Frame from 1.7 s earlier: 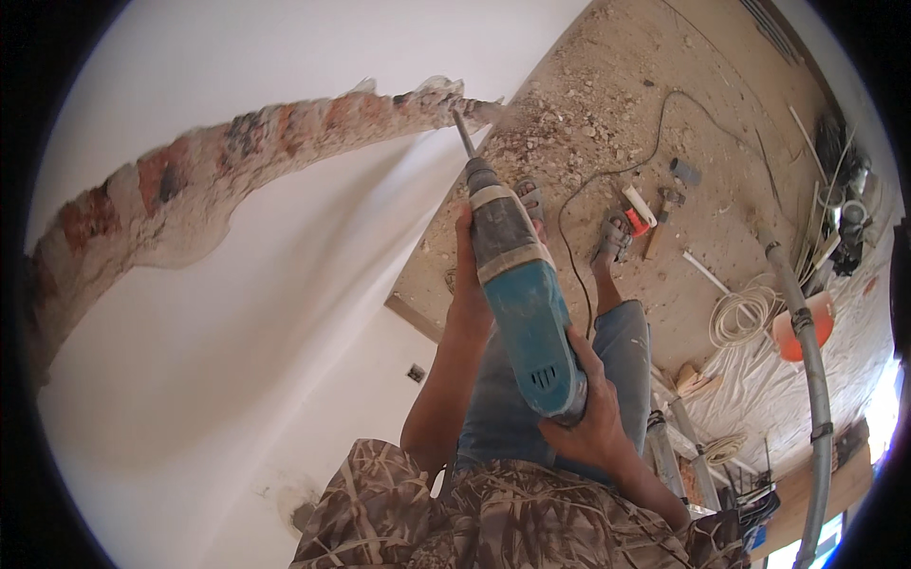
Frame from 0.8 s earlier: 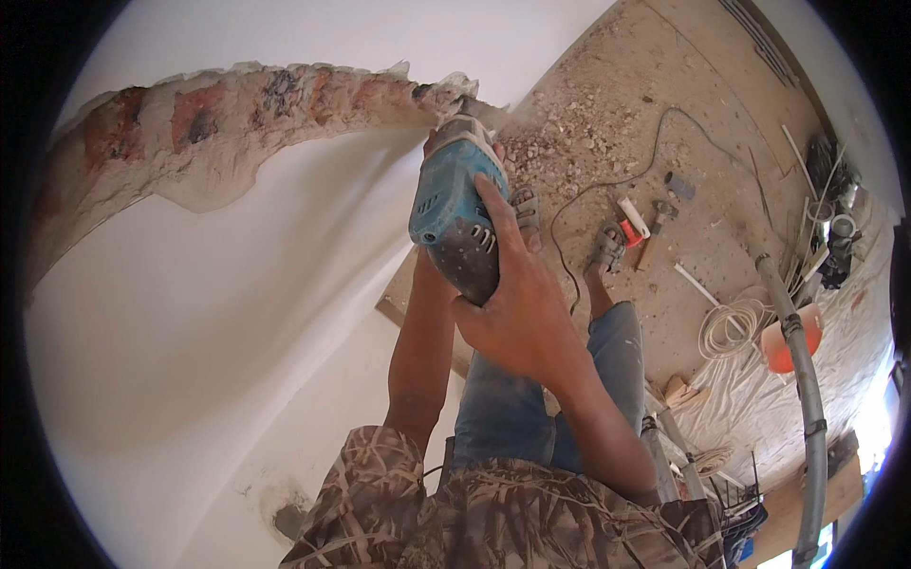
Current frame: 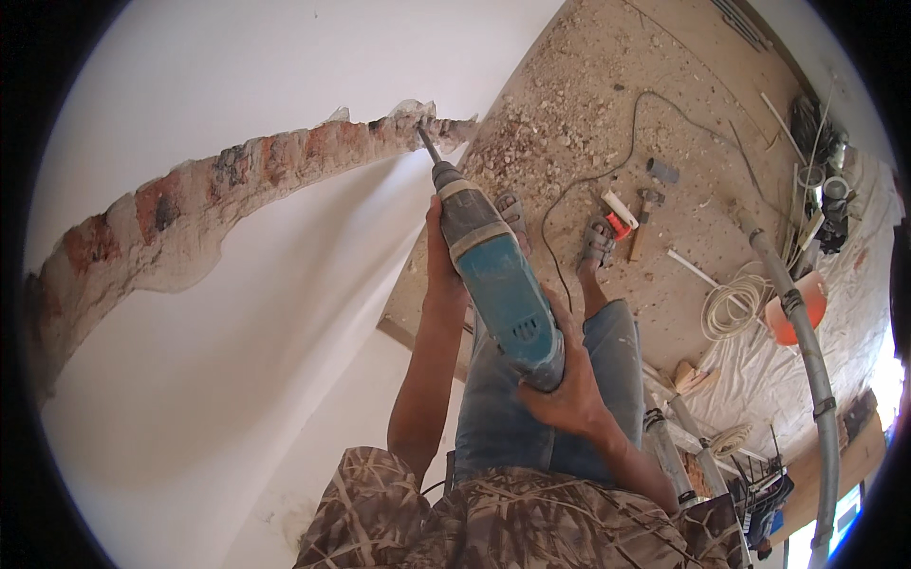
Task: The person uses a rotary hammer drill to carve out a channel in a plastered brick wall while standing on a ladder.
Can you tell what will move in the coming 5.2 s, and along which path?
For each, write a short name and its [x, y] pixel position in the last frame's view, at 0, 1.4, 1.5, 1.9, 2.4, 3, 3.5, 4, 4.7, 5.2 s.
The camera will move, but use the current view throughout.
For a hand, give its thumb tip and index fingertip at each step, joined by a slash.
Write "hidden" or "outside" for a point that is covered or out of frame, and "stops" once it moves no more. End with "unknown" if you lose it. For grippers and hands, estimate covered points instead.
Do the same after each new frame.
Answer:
teal Makita rotary hammer drill: [490, 262] [617, 191] [596, 192] [495, 250] [542, 281] [515, 221] [506, 286] [495, 298] [431, 242] [514, 331]
left hand: [430, 199]/[485, 203] [514, 145]/[536, 151] [499, 147]/[525, 150] [436, 197]/[490, 195] [469, 207]/[518, 211] [440, 169]/[487, 170] [433, 205]/[493, 215] [424, 210]/[488, 213] [385, 172]/[447, 176] [440, 233]/[501, 224]
right hand: [529, 382]/[555, 289] [701, 301]/[675, 244] [679, 306]/[656, 248] [554, 377]/[569, 270] [586, 408]/[605, 305] [573, 357]/[582, 246] [550, 414]/[585, 301] [529, 425]/[567, 317] [465, 390]/[489, 261] [542, 438]/[574, 352]

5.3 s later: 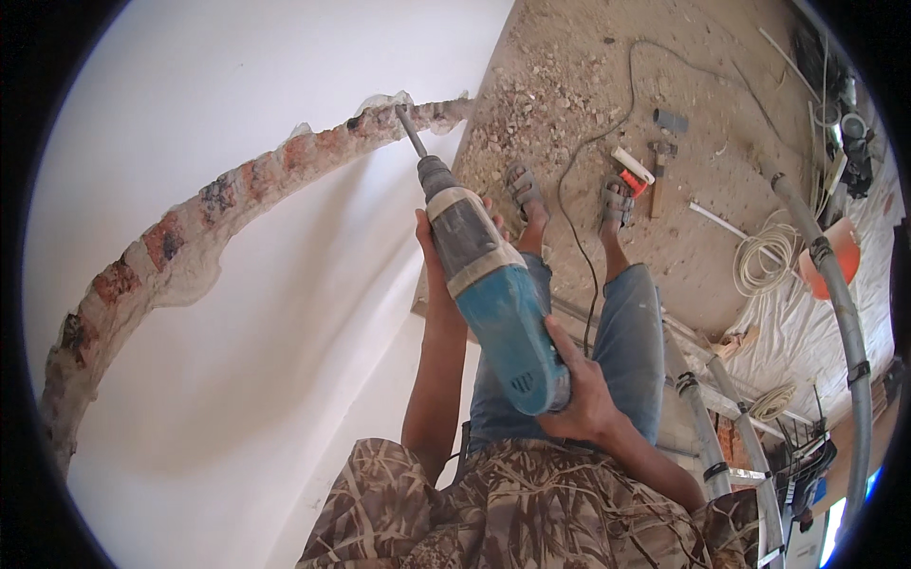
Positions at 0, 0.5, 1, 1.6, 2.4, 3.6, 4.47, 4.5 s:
teal Makita rotary hammer drill: [491, 289] [429, 281] [438, 232] [465, 309] [371, 276] [428, 261] [493, 298] [500, 300]
left hand: [411, 215]/[475, 194] [370, 203]/[435, 181] [391, 169]/[441, 162] [393, 228]/[457, 222] [330, 192]/[401, 174] [365, 194]/[428, 191] [427, 224]/[489, 220] [428, 226]/[490, 221]
right hand: [533, 409]/[550, 317] [465, 411]/[468, 309] [487, 353]/[502, 244] [503, 420]/[526, 339] [391, 426]/[398, 314] [486, 406]/[490, 282] [531, 424]/[551, 337] [536, 425]/[556, 339]

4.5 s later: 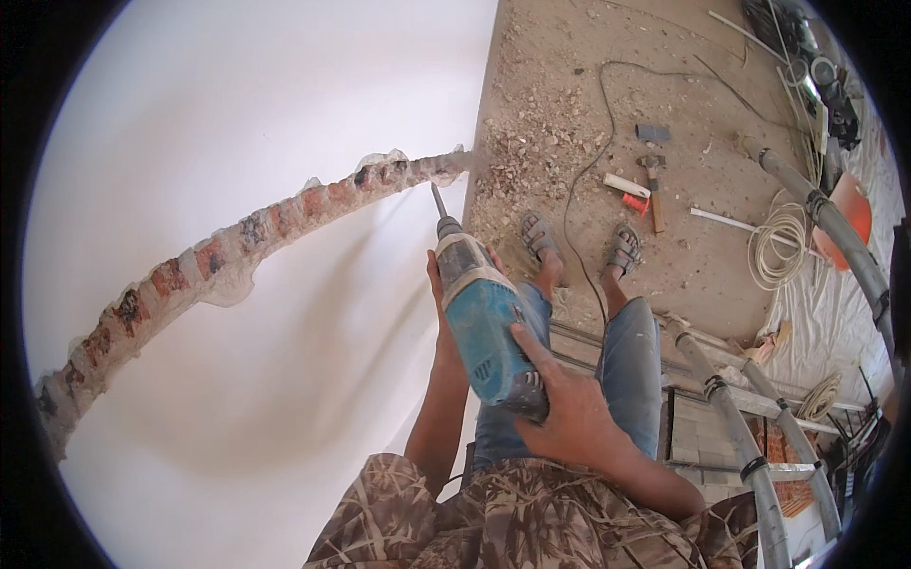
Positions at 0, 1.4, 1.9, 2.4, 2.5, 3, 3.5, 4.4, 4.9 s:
teal Makita rotary hammer drill: [480, 304] [441, 255] [524, 231] [470, 219] [454, 215] [413, 256] [489, 229] [398, 242] [404, 249]
left hand: [421, 254]/[474, 244] [403, 222]/[447, 213] [432, 209]/[476, 201] [404, 200]/[445, 189] [395, 205]/[439, 193] [377, 229]/[425, 217] [414, 209]/[469, 197] [365, 212]/[419, 199] [367, 216]/[421, 203]
right hand: [521, 415]/[520, 321] [470, 352]/[468, 260] [606, 333]/[593, 238] [544, 304]/[527, 194] [518, 308]/[503, 193] [442, 361]/[429, 262] [561, 323]/[536, 216] [417, 331]/[402, 238] [426, 352]/[407, 255]

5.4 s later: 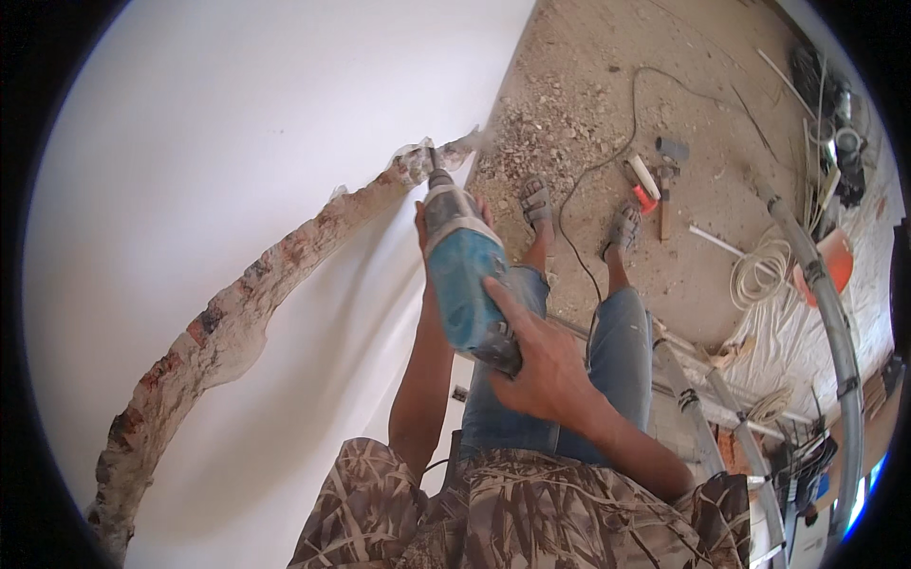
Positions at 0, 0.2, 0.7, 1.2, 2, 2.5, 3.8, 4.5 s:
teal Makita rotary hammer drill: [464, 259] [501, 271] [571, 314] [503, 306] [515, 290] [481, 279] [487, 270] [526, 281]
left hand: [415, 199]/[468, 192] [442, 212]/[491, 208] [499, 257]/[537, 244] [432, 245]/[487, 228] [443, 232]/[486, 218] [419, 223]/[473, 216] [430, 217]/[479, 213] [475, 231]/[522, 226]
right hand: [505, 369]/[500, 277] [538, 378]/[557, 290] [608, 410]/[629, 335] [555, 415]/[565, 333] [579, 403]/[585, 312] [535, 392]/[539, 300] [529, 372]/[537, 290] [566, 386]/[579, 302]

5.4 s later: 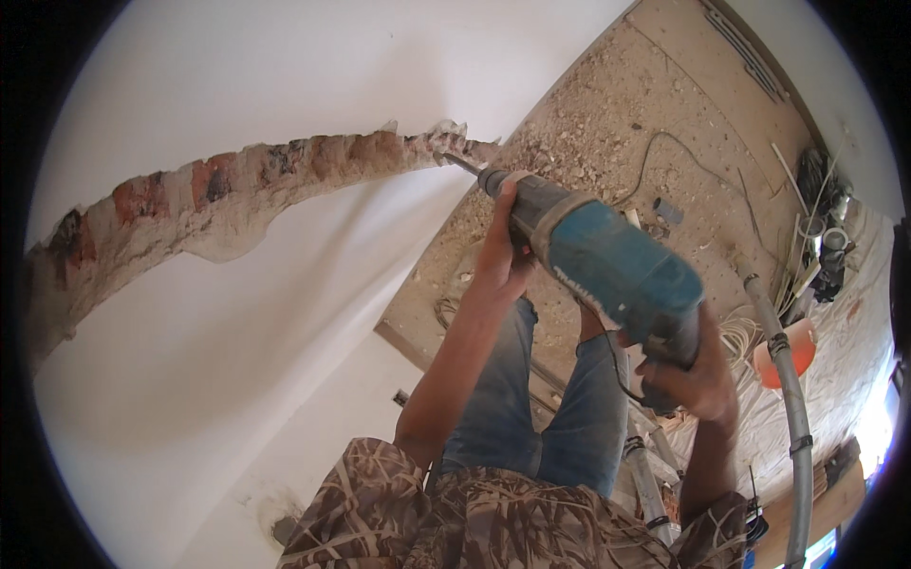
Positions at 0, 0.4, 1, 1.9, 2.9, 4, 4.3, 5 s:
teal Makita rotary hammer drill: [591, 245] [601, 176] [526, 198] [500, 289] [540, 308] [548, 330] [551, 334] [523, 308]
left hand: [501, 184]/[530, 185] [501, 136]/[537, 150] [448, 162]/[507, 163] [440, 220]/[497, 222] [488, 240]/[524, 235] [492, 262]/[529, 254] [495, 264]/[534, 256] [465, 234]/[513, 229]
right hand: [648, 373]/[659, 278] [704, 284]/[684, 186] [605, 305]/[602, 178] [529, 411]/[555, 318] [560, 415]/[593, 341] [568, 433]/[602, 367] [572, 436]/[605, 371] [543, 421]/[576, 340]

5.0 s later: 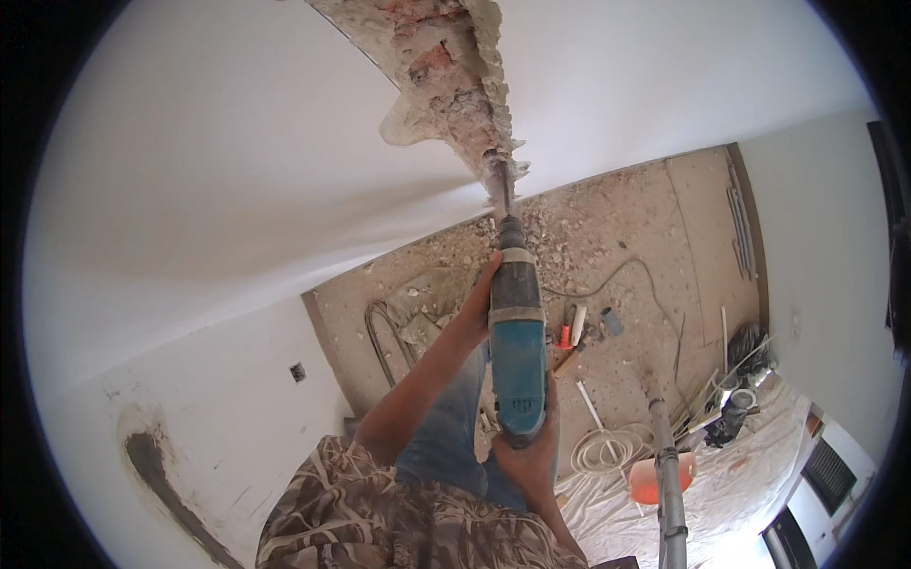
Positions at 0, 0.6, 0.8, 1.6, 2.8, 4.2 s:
teal Makita rotary hammer drill: [517, 331] [519, 362] [515, 350] [521, 384] [521, 384] [515, 374]
left hand: [495, 253]/[528, 270] [502, 282]/[533, 301] [499, 267]/[531, 287] [499, 290]/[532, 309] [499, 284]/[530, 301] [494, 271]/[531, 290]
right hand: [498, 429]/[552, 372] [492, 451]/[548, 407] [496, 445]/[547, 392] [497, 471]/[552, 427] [491, 466]/[552, 437] [485, 485]/[547, 438]

